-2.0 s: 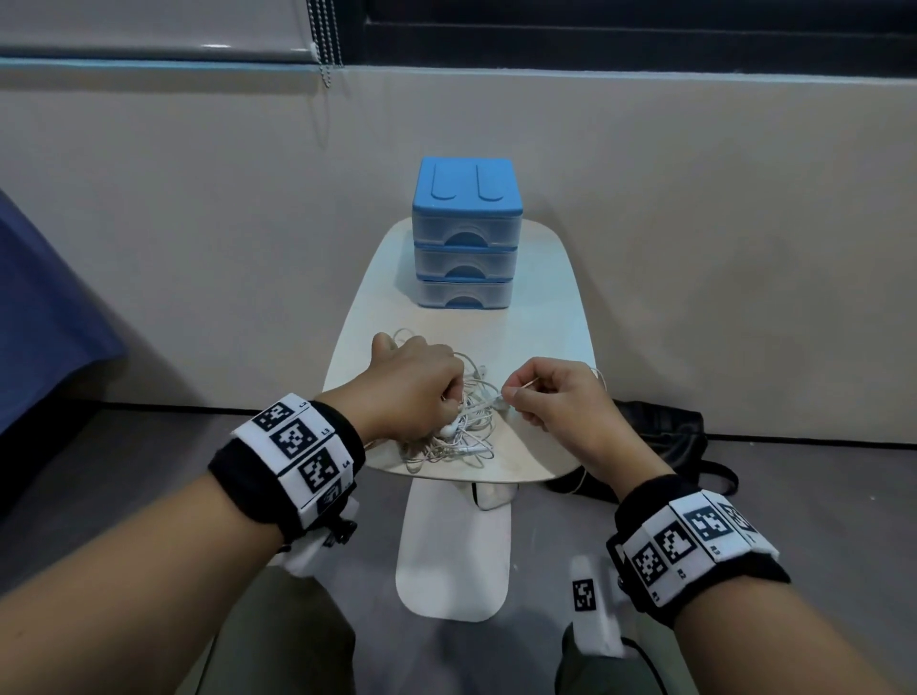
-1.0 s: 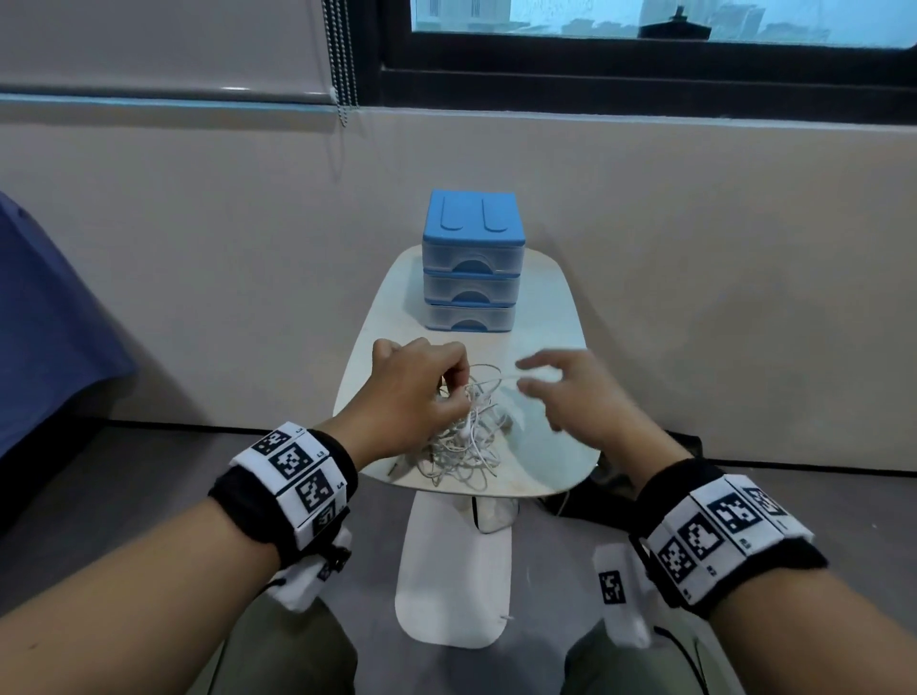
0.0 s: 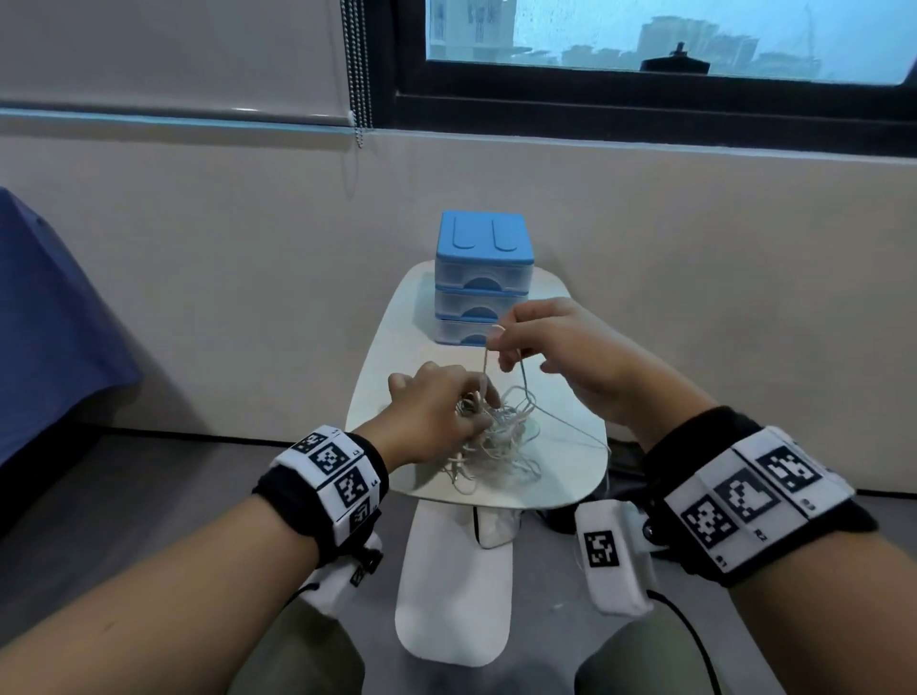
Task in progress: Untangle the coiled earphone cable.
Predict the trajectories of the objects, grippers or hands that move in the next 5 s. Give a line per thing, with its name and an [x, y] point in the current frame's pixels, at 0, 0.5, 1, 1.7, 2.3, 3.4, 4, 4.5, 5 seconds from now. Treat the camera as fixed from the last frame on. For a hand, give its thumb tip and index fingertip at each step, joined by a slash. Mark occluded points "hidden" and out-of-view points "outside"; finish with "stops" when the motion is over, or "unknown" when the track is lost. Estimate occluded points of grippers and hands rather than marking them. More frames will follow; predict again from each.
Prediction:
tangled white earphones: [496, 433] [479, 441] [479, 434] [478, 436] [481, 437] [478, 440] [468, 444] stops
left hand: [493, 413]/[498, 403] [474, 420]/[479, 414] [471, 426]/[470, 416] [472, 427]/[471, 414] [478, 421]/[474, 412] [470, 421]/[470, 415] [476, 407]/[482, 408] [456, 414]/[461, 415] [467, 409]/[465, 419]
right hand: [494, 346]/[499, 356] [584, 423]/[593, 406] [576, 209]/[566, 241] [511, 350]/[521, 298] [585, 434]/[580, 427] [673, 232]/[660, 256] [483, 417]/[489, 421] [504, 411]/[492, 423] [490, 417]/[496, 423]

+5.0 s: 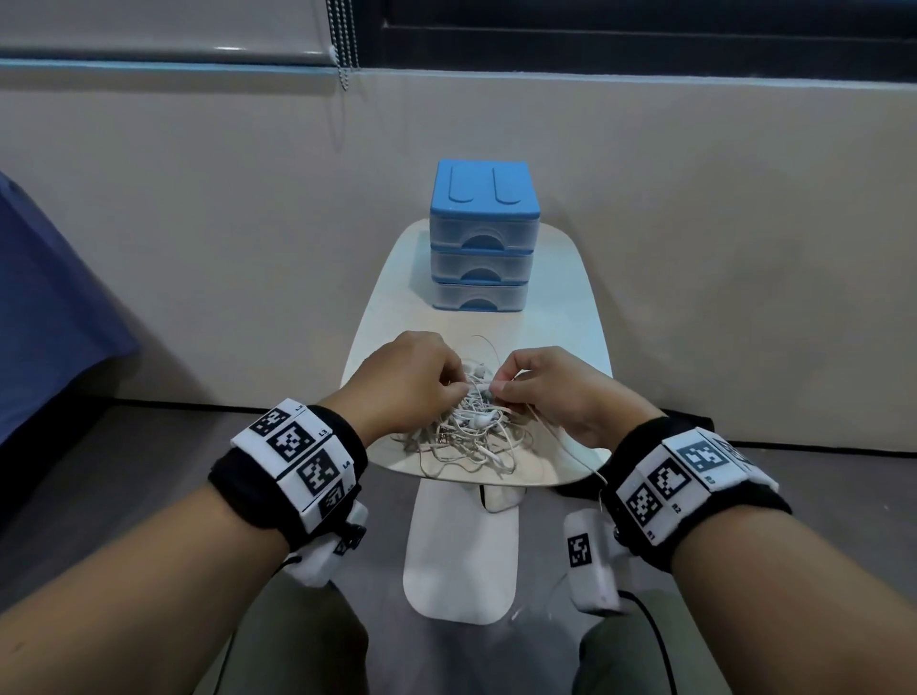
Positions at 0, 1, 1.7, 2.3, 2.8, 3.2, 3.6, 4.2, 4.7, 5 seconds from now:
tangled white earphones: [471, 420] [471, 425] [471, 423] [462, 422] [455, 406] [458, 407] [462, 404] [481, 398] [478, 421] [494, 391]
left hand: [467, 381]/[464, 391] [477, 378]/[473, 380] [476, 351]/[473, 362] [517, 385]/[491, 381] [489, 306]/[462, 342] [488, 280]/[510, 279] [489, 314]/[484, 277] [494, 325]/[493, 348] [460, 247]/[482, 272] [505, 313]/[513, 317]
right hand: [491, 388]/[498, 394] [495, 390]/[502, 397] [512, 408]/[501, 402] [477, 311]/[478, 315] [487, 355]/[482, 322] [487, 347]/[489, 366] [492, 303]/[492, 334] [484, 283]/[476, 267] [489, 373]/[499, 390] [507, 278]/[525, 319]

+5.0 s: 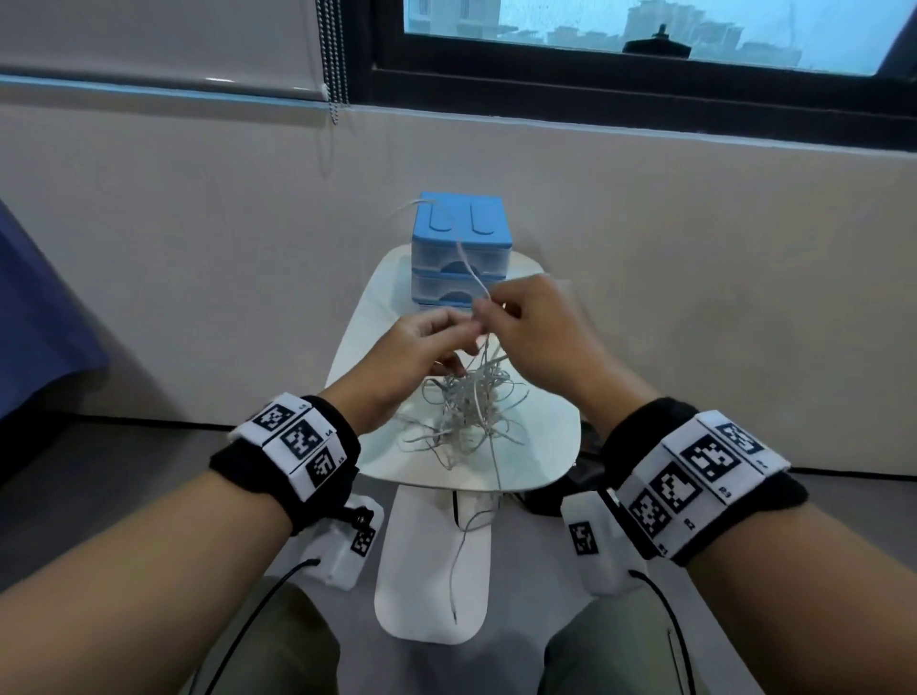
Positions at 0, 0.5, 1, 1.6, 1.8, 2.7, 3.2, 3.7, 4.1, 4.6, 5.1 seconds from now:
tangled white earphones: [467, 403] [476, 429] [476, 424] [474, 422] [470, 421] [481, 421] [491, 435] [494, 434] [486, 430] [481, 440] [486, 440]
left hand: [478, 332]/[485, 336] [509, 387]/[498, 394] [505, 380]/[493, 385] [481, 358]/[485, 363] [459, 314]/[462, 350] [500, 352]/[497, 302] [489, 423]/[492, 405] [482, 415]/[485, 406] [474, 402]/[483, 401] [483, 402]/[485, 387] [477, 409]/[485, 416]
right hand: [480, 301]/[496, 338] [545, 137]/[522, 130] [497, 279]/[510, 312] [625, 200]/[608, 239] [633, 282]/[631, 312] [494, 353]/[501, 358] [492, 380]/[484, 378] [516, 393]/[505, 377] [515, 394]/[503, 387] [506, 422]/[499, 403] [504, 420]/[515, 394]

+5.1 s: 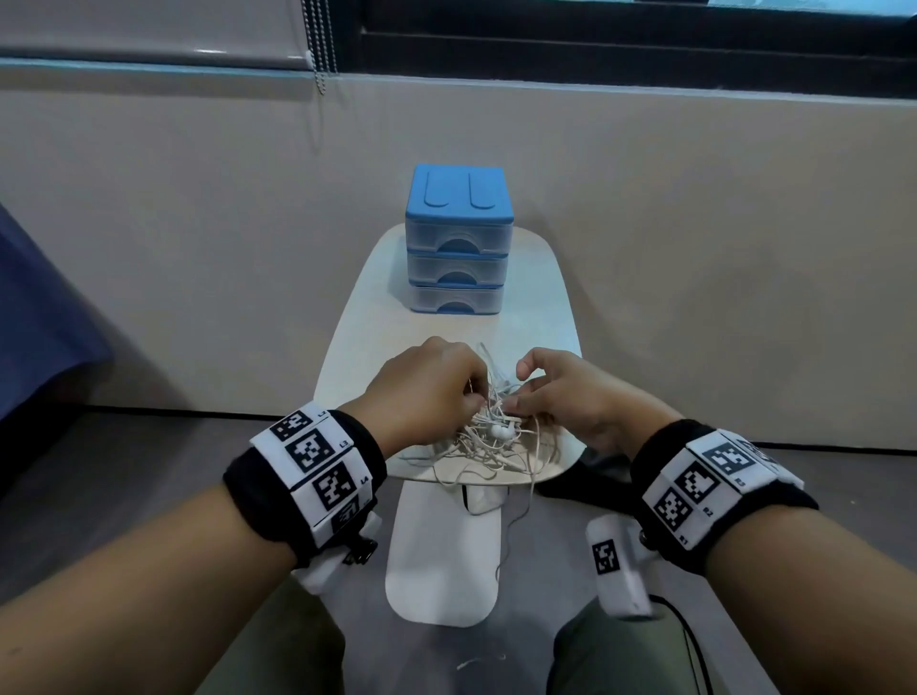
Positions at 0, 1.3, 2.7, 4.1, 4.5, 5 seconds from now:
tangled white earphones: [489, 430] [481, 423] [479, 375] [465, 383] [466, 356] [461, 355]
left hand: [478, 397]/[487, 405] [490, 392]/[477, 394] [487, 358]/[482, 349] [454, 250]/[464, 261] [479, 304]/[471, 315] [464, 255]/[468, 273]
right hand: [508, 409]/[519, 380] [507, 379]/[497, 366] [473, 262]/[499, 293] [462, 305]/[465, 330] [479, 191]/[478, 212] [462, 210]/[464, 216]

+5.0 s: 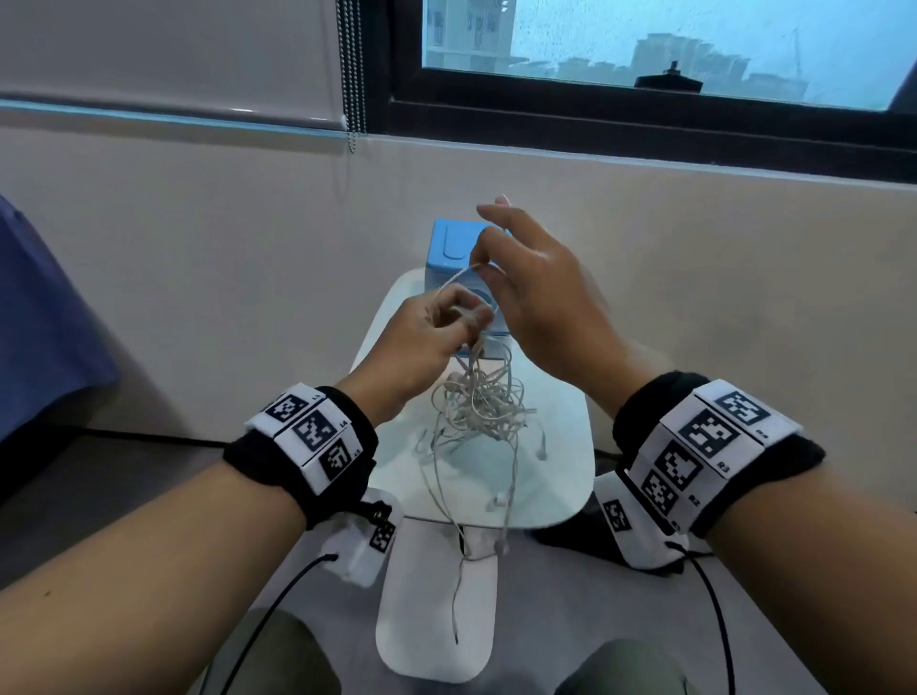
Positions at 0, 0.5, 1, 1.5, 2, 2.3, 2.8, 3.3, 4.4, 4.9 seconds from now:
tangled white earphones: [477, 400] [454, 415] [464, 429] [462, 449] [453, 454] [448, 453] [450, 459] [471, 462] [477, 433] [472, 437]
left hand: [484, 308]/[486, 324] [488, 338]/[494, 362] [505, 360]/[506, 380] [497, 393]/[484, 408] [483, 389]/[486, 410] [471, 392]/[469, 406] [472, 409]/[481, 375] [459, 488]/[476, 436] [462, 417]/[467, 421] [461, 416]/[462, 396]
right hand: [485, 270]/[487, 275] [546, 313]/[514, 246] [506, 348]/[514, 368] [767, 53]/[739, 78] [847, 43]/[854, 68] [609, 301]/[629, 298] [454, 429]/[451, 383] [490, 442]/[482, 445] [491, 448]/[485, 457] [482, 445]/[478, 450]

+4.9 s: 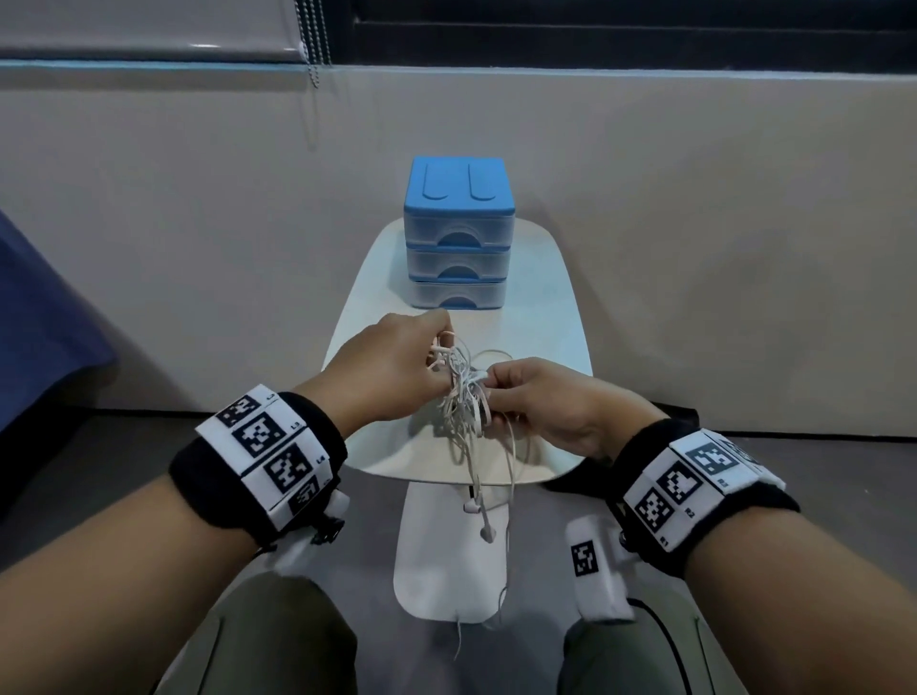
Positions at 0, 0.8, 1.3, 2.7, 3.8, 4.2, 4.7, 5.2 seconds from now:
tangled white earphones: [463, 393] [463, 391] [472, 383] [432, 390] [442, 420] stops
left hand: [449, 371]/[449, 350] [446, 393]/[450, 391] [466, 375]/[461, 374] [466, 336]/[454, 341] [483, 351]/[485, 372] [473, 343]/[470, 372] [469, 377]/[460, 390] [456, 354]/[461, 371]
right hand: [475, 400]/[471, 405] [475, 405]/[463, 403] [485, 396]/[468, 393] [455, 231]/[451, 245] [479, 155]/[455, 176] [486, 311]/[498, 339] [564, 76]/[541, 114] [649, 226]/[634, 253]

